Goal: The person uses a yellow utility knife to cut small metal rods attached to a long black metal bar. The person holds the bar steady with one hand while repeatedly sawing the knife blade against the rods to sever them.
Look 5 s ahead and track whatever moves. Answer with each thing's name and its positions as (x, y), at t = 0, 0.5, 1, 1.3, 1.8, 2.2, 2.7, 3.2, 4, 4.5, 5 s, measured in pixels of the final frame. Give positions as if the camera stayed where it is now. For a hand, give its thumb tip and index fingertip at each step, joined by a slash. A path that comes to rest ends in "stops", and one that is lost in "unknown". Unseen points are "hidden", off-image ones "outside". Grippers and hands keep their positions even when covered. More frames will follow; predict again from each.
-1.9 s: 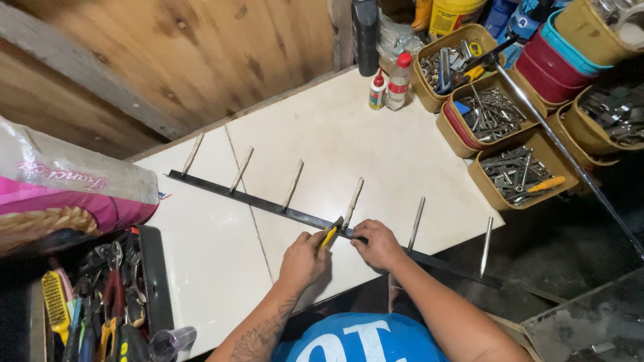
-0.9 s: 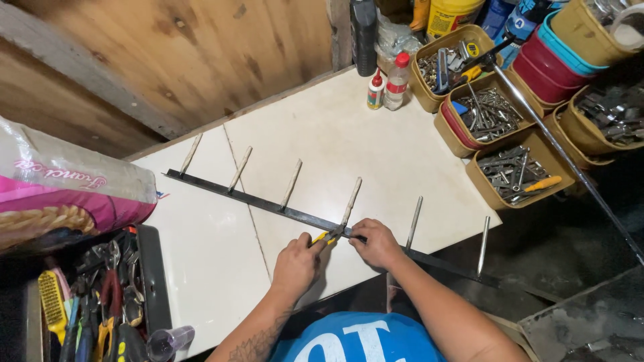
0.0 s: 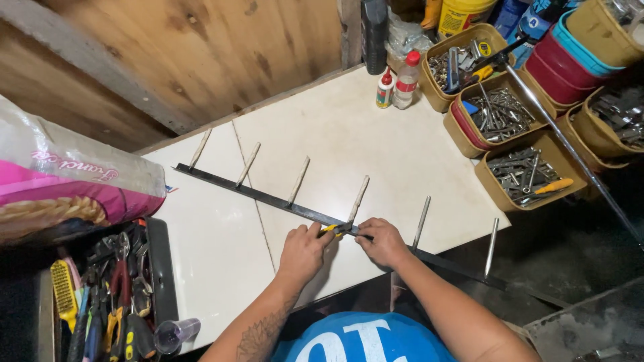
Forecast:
left hand: (322, 243)/(332, 236) (317, 254)/(320, 239) (331, 250)/(329, 236) (330, 252)/(330, 234) (329, 250)/(329, 233) (327, 252)/(324, 240) (330, 247)/(329, 241) (333, 248)/(329, 239) (326, 248)/(331, 234) (328, 258)/(336, 240) (324, 251)/(330, 235)

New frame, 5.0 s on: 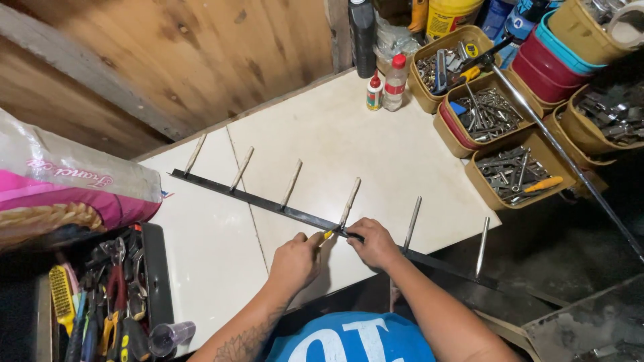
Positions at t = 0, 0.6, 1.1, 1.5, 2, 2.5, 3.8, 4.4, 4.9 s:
left hand: (315, 252)/(321, 236) (319, 249)/(324, 235) (326, 257)/(331, 245) (316, 263)/(323, 243) (322, 259)/(328, 243) (329, 255)/(330, 240) (313, 257)/(322, 245) (310, 254)/(318, 244) (320, 252)/(322, 239)

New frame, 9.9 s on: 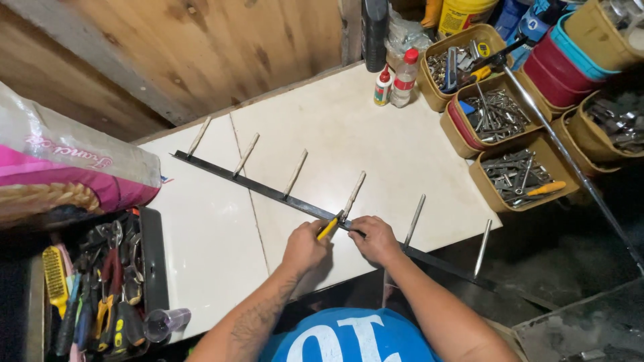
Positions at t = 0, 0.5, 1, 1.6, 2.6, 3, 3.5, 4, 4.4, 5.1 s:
yellow-handled cutting tool: (329, 227) (330, 230) (331, 231) (329, 232) (339, 199) (333, 201) (321, 201) (321, 229) (320, 229) (326, 226)
left hand: (328, 237)/(328, 223) (319, 248)/(325, 234) (319, 249)/(327, 234) (321, 245)/(325, 230) (345, 217)/(333, 203) (339, 219)/(328, 209) (326, 213)/(318, 208) (316, 237)/(319, 226) (315, 238)/(317, 228) (319, 234)/(324, 224)

